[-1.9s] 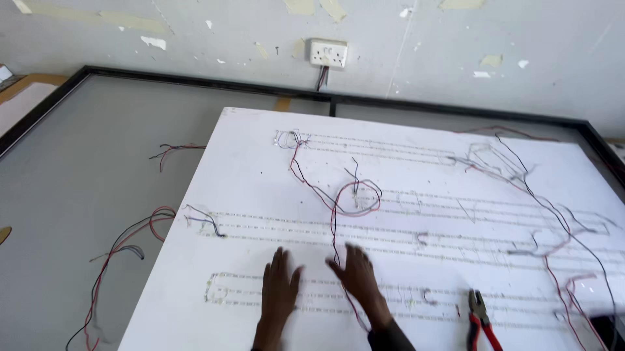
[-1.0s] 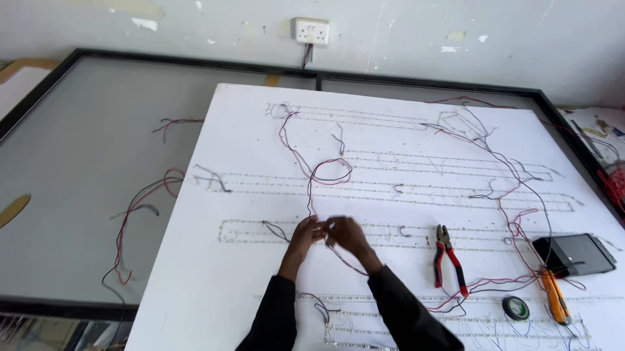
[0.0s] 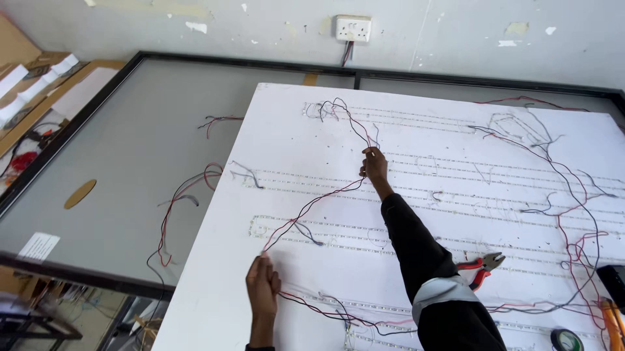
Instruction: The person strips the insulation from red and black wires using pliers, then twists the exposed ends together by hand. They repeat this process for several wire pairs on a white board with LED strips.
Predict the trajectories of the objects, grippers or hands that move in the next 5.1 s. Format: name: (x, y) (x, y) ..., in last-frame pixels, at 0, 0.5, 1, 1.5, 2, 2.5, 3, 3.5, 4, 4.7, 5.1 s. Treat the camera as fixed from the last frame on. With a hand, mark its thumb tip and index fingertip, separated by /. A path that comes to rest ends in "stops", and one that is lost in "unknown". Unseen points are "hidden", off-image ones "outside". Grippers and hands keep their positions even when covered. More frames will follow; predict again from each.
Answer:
long red and black wire pair: (311, 205) (289, 206) (291, 219) (289, 209) (322, 209) (310, 213) (308, 214) (304, 216) stops
left hand: (267, 259)/(268, 272) (247, 285)/(253, 303) (224, 267)/(229, 291) (249, 260)/(230, 260) (319, 248)/(296, 226) (351, 197)/(352, 195) (345, 199)/(354, 189) (349, 197)/(352, 190) stops
right hand: (367, 150)/(360, 152) (341, 182)/(332, 176) (354, 178)/(353, 173) (353, 178)/(353, 178) (356, 174)/(355, 177) (356, 170)/(355, 173) (356, 173)/(355, 171) (356, 175)/(358, 167) stops

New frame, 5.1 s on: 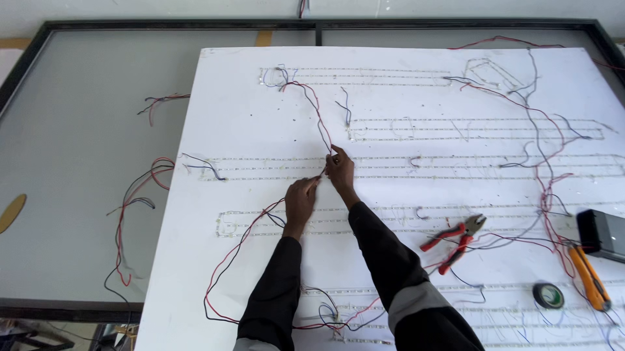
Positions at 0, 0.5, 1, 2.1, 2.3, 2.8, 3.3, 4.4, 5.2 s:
long red and black wire pair: (274, 205) (264, 194) (284, 174) (313, 163) (310, 167) (319, 167) (289, 186) (287, 200) (339, 169)
left hand: (322, 178)/(324, 174) (317, 177)/(320, 173) (336, 124)/(329, 129) (334, 125)/(333, 127) (330, 128)/(332, 130) (326, 113)/(324, 108) (338, 168)/(332, 161) (344, 180)/(343, 191) (339, 105)/(340, 113)
right hand: (326, 150)/(327, 139) (322, 134)/(323, 128) (326, 128)/(329, 133) (329, 128)/(325, 127) (321, 132)/(318, 140) (337, 121)/(333, 128) (337, 121)/(338, 126) (324, 136)/(335, 123) (343, 130)/(342, 123)

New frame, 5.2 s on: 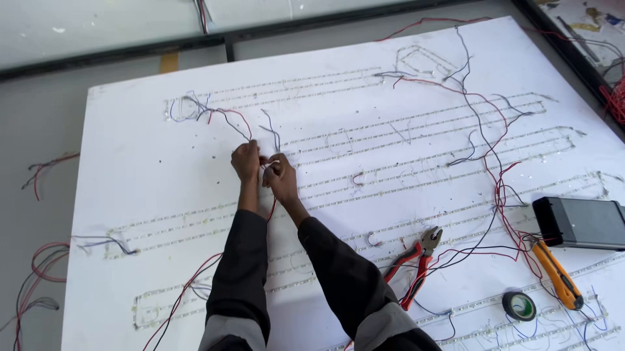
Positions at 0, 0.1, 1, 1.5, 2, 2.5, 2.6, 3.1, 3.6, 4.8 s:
long red and black wire pair: (271, 211) (270, 212) (275, 205) (279, 208) (277, 205) (229, 248) (228, 249) (227, 248) (263, 219) (258, 214)
red-handled pliers: (418, 258) (418, 258) (418, 258) (418, 258) (418, 258) (418, 258) (412, 264) (410, 253) (348, 192) (267, 147)
left hand: (255, 135)/(261, 143) (263, 139)/(267, 142) (244, 149)/(247, 144) (260, 153)/(258, 150) (251, 151)/(256, 157) (250, 147)/(250, 143) (254, 146)/(252, 147) (247, 153)/(252, 149) (238, 156)/(248, 149) (247, 163)/(240, 160)
right hand: (263, 167)/(261, 159) (259, 161)/(259, 157) (231, 125)/(231, 121) (235, 131)/(237, 130) (247, 138)/(250, 132) (377, 242)/(399, 250) (393, 253)/(413, 257) (388, 250)/(417, 254) (355, 206)/(350, 196) (270, 155)/(274, 154)

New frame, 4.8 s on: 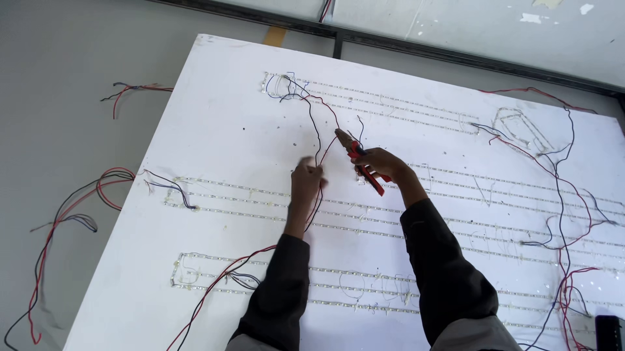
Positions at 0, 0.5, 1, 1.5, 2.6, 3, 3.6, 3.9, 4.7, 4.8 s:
long red and black wire pair: (312, 216) (273, 244) (302, 221) (296, 220) (277, 208) (277, 211) (272, 212) (283, 218) (277, 229) (278, 228)
red-handled pliers: (357, 158) (356, 157) (351, 154) (354, 150) (351, 141) stops
left hand: (324, 164)/(314, 157) (327, 145)/(329, 144) (310, 150)/(324, 141) (313, 147)/(327, 137) (299, 132)/(314, 122) (301, 133)/(315, 120) (304, 131)/(317, 122) (304, 141)/(319, 130) (318, 144)/(313, 141) (318, 138)/(315, 136)
right hand: (349, 165)/(349, 164) (346, 166)/(348, 165) (351, 171)/(353, 171) (354, 163)/(352, 158) (349, 154)/(358, 148) (347, 147)/(355, 145) stops

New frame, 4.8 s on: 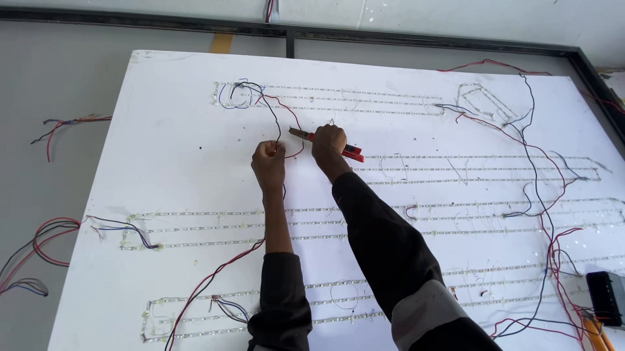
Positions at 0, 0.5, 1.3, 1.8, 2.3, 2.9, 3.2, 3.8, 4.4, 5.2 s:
long red and black wire pair: (257, 246) (293, 198) (294, 197) (267, 244) (294, 185) (293, 204) (292, 206) (285, 209) (286, 208) (294, 209)
red-handled pliers: (317, 140) (323, 139) (311, 143) (313, 136) (307, 130) (295, 148) (294, 147) (289, 146) (297, 138) (296, 139)
left hand: (284, 143)/(280, 141) (289, 147)/(294, 137) (288, 150)/(274, 136) (286, 144)/(278, 132) (297, 135)/(296, 122) (236, 143)/(245, 130) (237, 141)/(247, 127) (229, 140)/(240, 128) (230, 139)/(242, 128) (245, 134)/(256, 135)
right hand: (321, 149)/(325, 143) (326, 146)/(330, 144) (311, 156)/(317, 150) (312, 152)/(321, 145) (305, 148)/(314, 145) (292, 159)/(301, 154) (296, 150)/(301, 154) (289, 155)/(298, 151) (296, 150)/(301, 149) (299, 149)/(302, 141)

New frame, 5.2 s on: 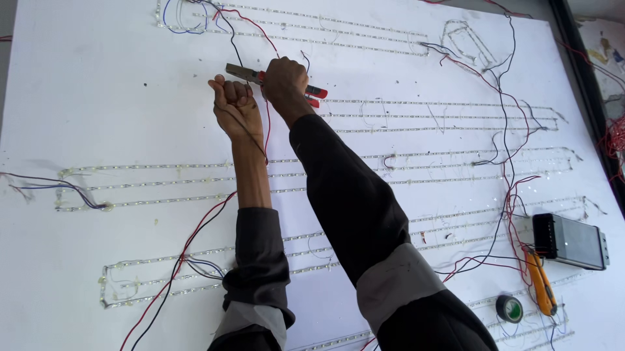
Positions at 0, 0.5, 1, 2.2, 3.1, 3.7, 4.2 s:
long red and black wire pair: (267, 162) (257, 159) (263, 163) (296, 160) (298, 163) (296, 158) (296, 156)
red-handled pliers: (266, 80) (269, 81) (293, 106) (317, 177) stops
left hand: (202, 70)/(217, 72) (199, 65)/(215, 58) (241, 76)/(239, 75) (275, 84)/(277, 77) (271, 85)/(273, 82) (261, 68)/(271, 78) (265, 83)/(276, 88)
right hand: (270, 92)/(273, 83) (272, 95)/(278, 85) (282, 106)/(303, 119) (305, 71)/(298, 77) (257, 69)/(255, 66) stops

